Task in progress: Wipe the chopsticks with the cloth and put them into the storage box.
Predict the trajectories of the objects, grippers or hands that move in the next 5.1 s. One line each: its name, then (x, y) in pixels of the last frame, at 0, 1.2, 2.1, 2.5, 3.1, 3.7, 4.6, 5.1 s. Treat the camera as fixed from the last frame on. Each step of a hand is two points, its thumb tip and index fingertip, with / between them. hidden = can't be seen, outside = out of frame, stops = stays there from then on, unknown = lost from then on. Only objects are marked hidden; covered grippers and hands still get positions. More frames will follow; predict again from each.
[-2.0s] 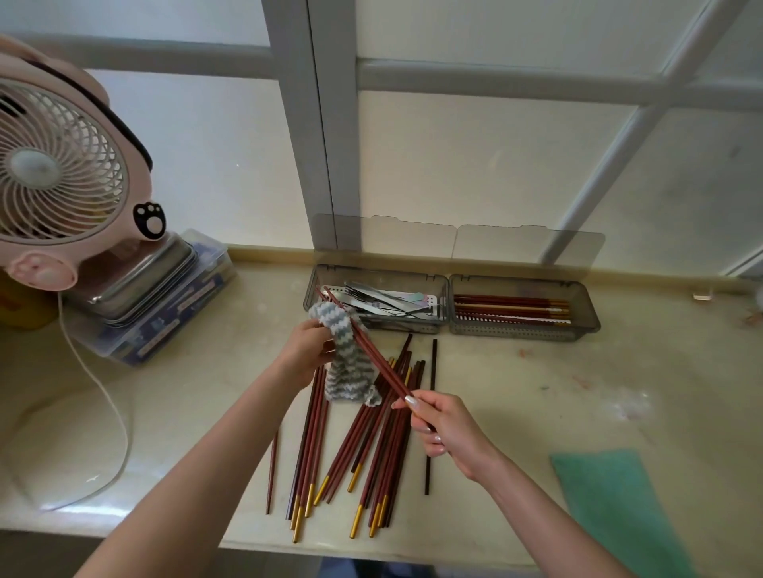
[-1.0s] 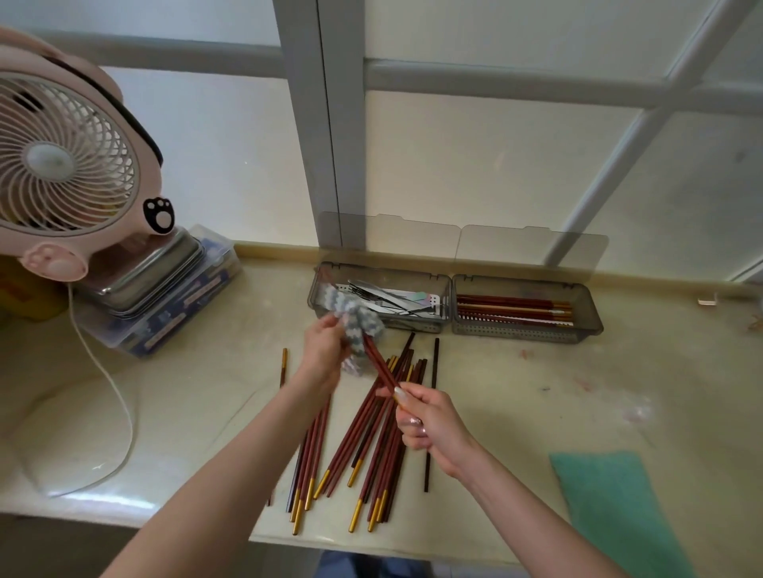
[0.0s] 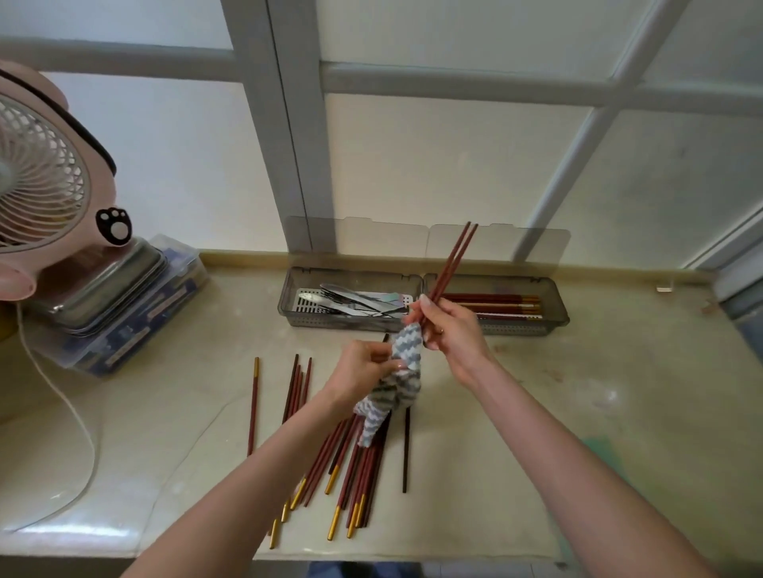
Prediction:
grey and white striped cloth: (395, 381) (335, 357) (304, 369) (304, 371) (346, 387) (360, 396) (329, 393) (351, 353)
red gold-capped chopstick pair: (440, 286) (476, 298) hidden hidden hidden hidden hidden hidden
red gold-capped chopstick pair: hidden hidden (374, 453) (381, 451) (365, 356) (334, 432) (404, 289) (307, 309)
left hand: (403, 363)/(408, 361) (331, 353)/(341, 335) (285, 347)/(300, 335) (285, 348)/(302, 338) (346, 382)/(357, 387) (349, 385)/(362, 391) (326, 376)/(334, 373) (342, 344)/(349, 336)
right hand: (420, 302)/(410, 309) (510, 299)/(500, 283) (389, 439)/(372, 442) (390, 437)/(374, 433) (358, 352)/(362, 343) (380, 339)/(374, 340) (474, 286)/(472, 286) (367, 359)/(367, 357)

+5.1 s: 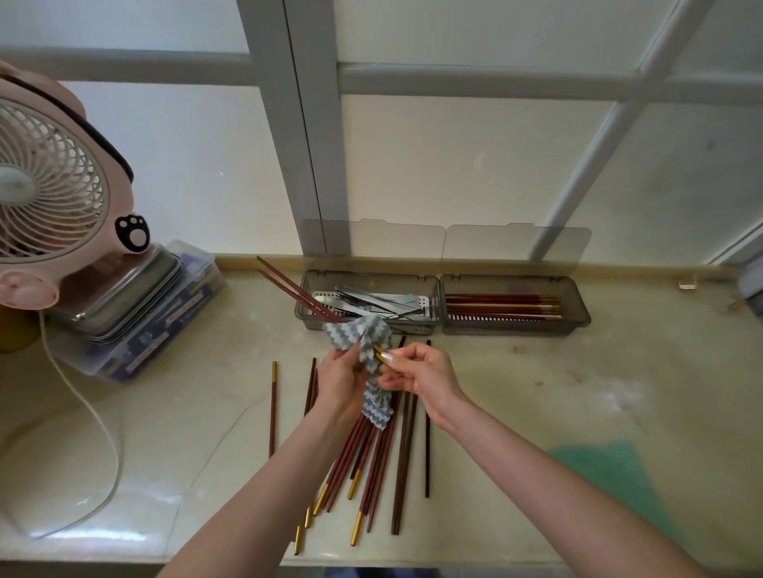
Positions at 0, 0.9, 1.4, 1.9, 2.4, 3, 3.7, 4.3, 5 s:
grey and white striped cloth: (371, 358) (319, 314) (381, 369) (417, 386) (385, 373) (319, 350) (304, 361) (272, 365) (276, 370)
red gold-capped chopstick pair: (325, 313) (376, 311) (344, 315) (441, 299) (493, 293) hidden hidden hidden hidden
left hand: (362, 348)/(368, 340) (320, 321)/(327, 304) (372, 353)/(381, 348) (420, 379)/(425, 380) (366, 363)/(382, 360) (291, 336)/(303, 326) (276, 349)/(287, 338) (237, 354)/(242, 345) (245, 361)/(253, 348)
right hand: (387, 363)/(388, 361) (420, 374)/(431, 367) (398, 360)/(389, 360) (434, 312)/(424, 310) (517, 299)/(505, 300) (410, 403)/(396, 405) (391, 419)/(390, 426) (341, 430)/(353, 415) (341, 450)/(330, 456)

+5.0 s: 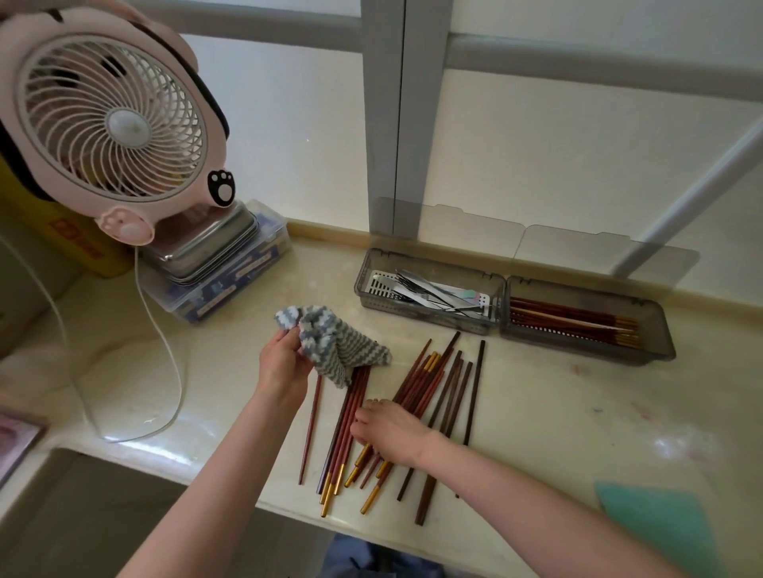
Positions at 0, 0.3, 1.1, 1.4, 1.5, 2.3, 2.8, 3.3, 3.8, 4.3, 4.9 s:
grey and white striped cloth: (331, 341) (333, 345) (411, 360) (413, 360) (412, 361) (375, 299) (401, 332) (413, 362) (408, 383) (404, 395) (437, 376)
red gold-capped chopstick pair: (384, 420) (381, 414) (391, 371) (371, 385) (376, 384) (410, 364) (404, 366) (387, 378) (428, 347) (441, 349) (415, 364)
left hand: (305, 326)/(313, 316) (313, 334)/(325, 322) (392, 338)/(408, 331) (399, 332)/(415, 332) (399, 334)/(417, 336) (355, 297)/(364, 275) (386, 329)/(397, 317) (415, 333)/(424, 340) (398, 370)/(407, 381) (390, 388)/(400, 389) (446, 345)/(451, 362)
right hand: (379, 430)/(367, 433) (371, 413)/(356, 415) (423, 283)/(417, 263) (412, 313)/(408, 310) (418, 310)/(410, 304) (395, 344)/(387, 361) (404, 342)/(400, 362) (417, 310)/(413, 305) (490, 290)/(491, 291) (520, 304)/(517, 301) (498, 312)/(497, 309)

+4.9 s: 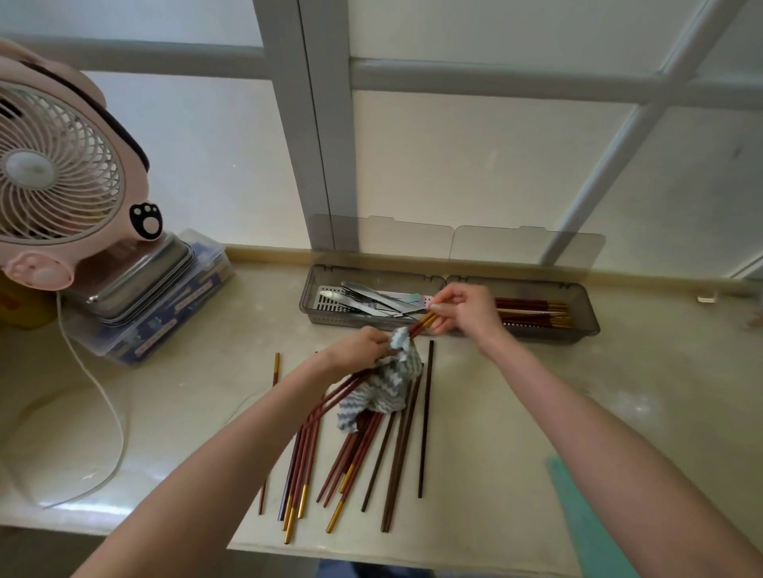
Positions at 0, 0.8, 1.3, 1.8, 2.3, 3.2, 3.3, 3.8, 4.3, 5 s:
grey and white striped cloth: (384, 381) (356, 367) (325, 344) (291, 362) (311, 358) (291, 295) (308, 300) (345, 360) (346, 369) (361, 391)
red gold-capped chopstick pair: (364, 373) (518, 305) hidden hidden hidden hidden hidden hidden hidden hidden
red gold-capped chopstick pair: hidden (365, 427) (365, 427) (355, 440) (313, 339) (317, 361) (321, 355) (320, 347) (311, 323) (345, 312)
left hand: (389, 349)/(395, 365) (336, 337)/(355, 342) (286, 320)/(305, 314) (250, 342)/(269, 335) (297, 341)/(319, 338) (276, 295)/(285, 288) (300, 303)/(313, 301) (336, 354)/(341, 353) (337, 355)/(345, 353) (355, 364)/(361, 363)
right hand: (435, 311)/(433, 309) (574, 304)/(577, 301) (452, 339)/(434, 333) (374, 393)/(371, 397) (347, 380)/(340, 372) (354, 393)/(348, 411) (352, 380)/(344, 398) (355, 388)/(347, 409) (351, 387)/(343, 401) (384, 390)/(364, 375)

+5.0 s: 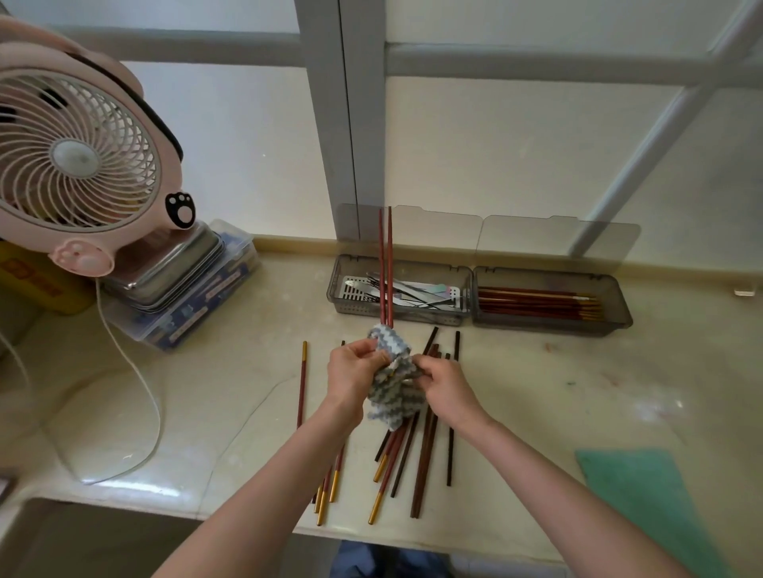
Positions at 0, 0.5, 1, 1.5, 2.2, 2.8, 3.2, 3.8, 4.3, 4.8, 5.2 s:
grey and white striped cloth: (392, 379) (403, 374) (407, 384) (399, 359) (346, 322) (419, 338) (361, 341) (313, 362) (315, 365) (328, 369) (337, 368)
red gold-capped chopstick pair: (386, 298) (370, 288) (418, 307) (366, 310) (507, 302) (554, 294) hidden hidden hidden hidden hidden
red gold-capped chopstick pair: (396, 441) (396, 441) (396, 441) (396, 441) (396, 441) (396, 441) (396, 441) (405, 433) (400, 441) (405, 432) (380, 395)
left hand: (387, 352)/(392, 350) (392, 362)/(398, 342) (398, 365)/(412, 371) (378, 343)/(387, 331) (337, 318)/(340, 307) (394, 324)/(407, 316) (319, 325)/(332, 313) (279, 349)/(288, 333) (289, 351)/(295, 336) (304, 354)/(315, 344) (318, 355)/(333, 345)
right hand: (414, 379)/(394, 364) (428, 334)/(428, 327) (415, 310)/(404, 318) (420, 326)/(422, 339) (540, 340)/(541, 357) (600, 303)/(597, 289) (499, 308)/(489, 297) (407, 411)/(390, 414) (398, 454)/(382, 445) (399, 516)/(386, 504) (349, 422)/(348, 418)

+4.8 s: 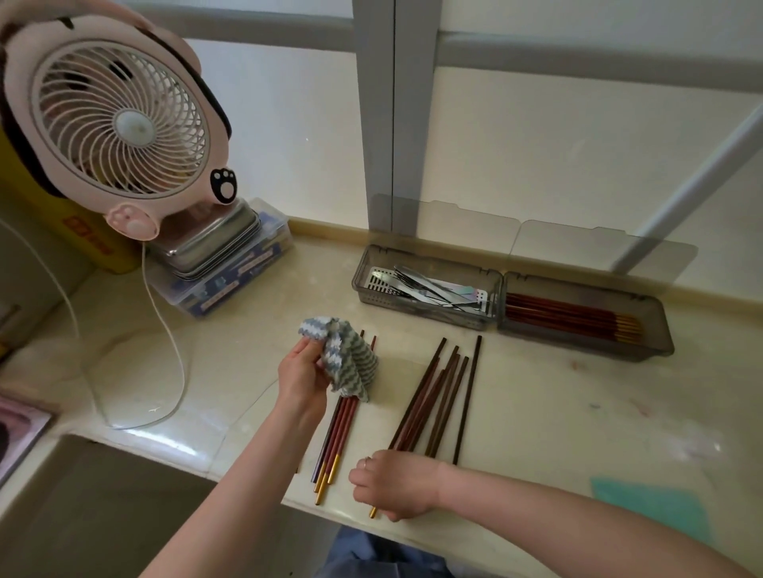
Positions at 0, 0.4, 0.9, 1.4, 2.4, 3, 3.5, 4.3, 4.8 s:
grey and white striped cloth: (343, 355) (353, 355) (371, 326) (416, 334) (415, 394) (415, 338) (406, 333) (335, 292) (414, 331)
red gold-capped chopstick pair: (412, 429) (390, 388) (396, 317) (389, 385) (431, 334) (367, 288) (358, 279) (400, 297) (365, 246)
left hand: (322, 337)/(334, 329) (335, 340)/(351, 333) (349, 300)/(362, 295) (403, 324)/(416, 335) (408, 354)/(417, 363) (399, 318)/(412, 311) (390, 315)/(396, 308) (314, 274)/(321, 268) (397, 305)/(406, 298)
right hand: (397, 511)/(385, 496) (357, 410)/(356, 406) (436, 255)/(440, 250) (419, 306)/(410, 299) (490, 269)/(491, 267) (451, 293)/(451, 291) (411, 328)/(415, 327) (469, 333)/(471, 329) (417, 305)/(433, 318)

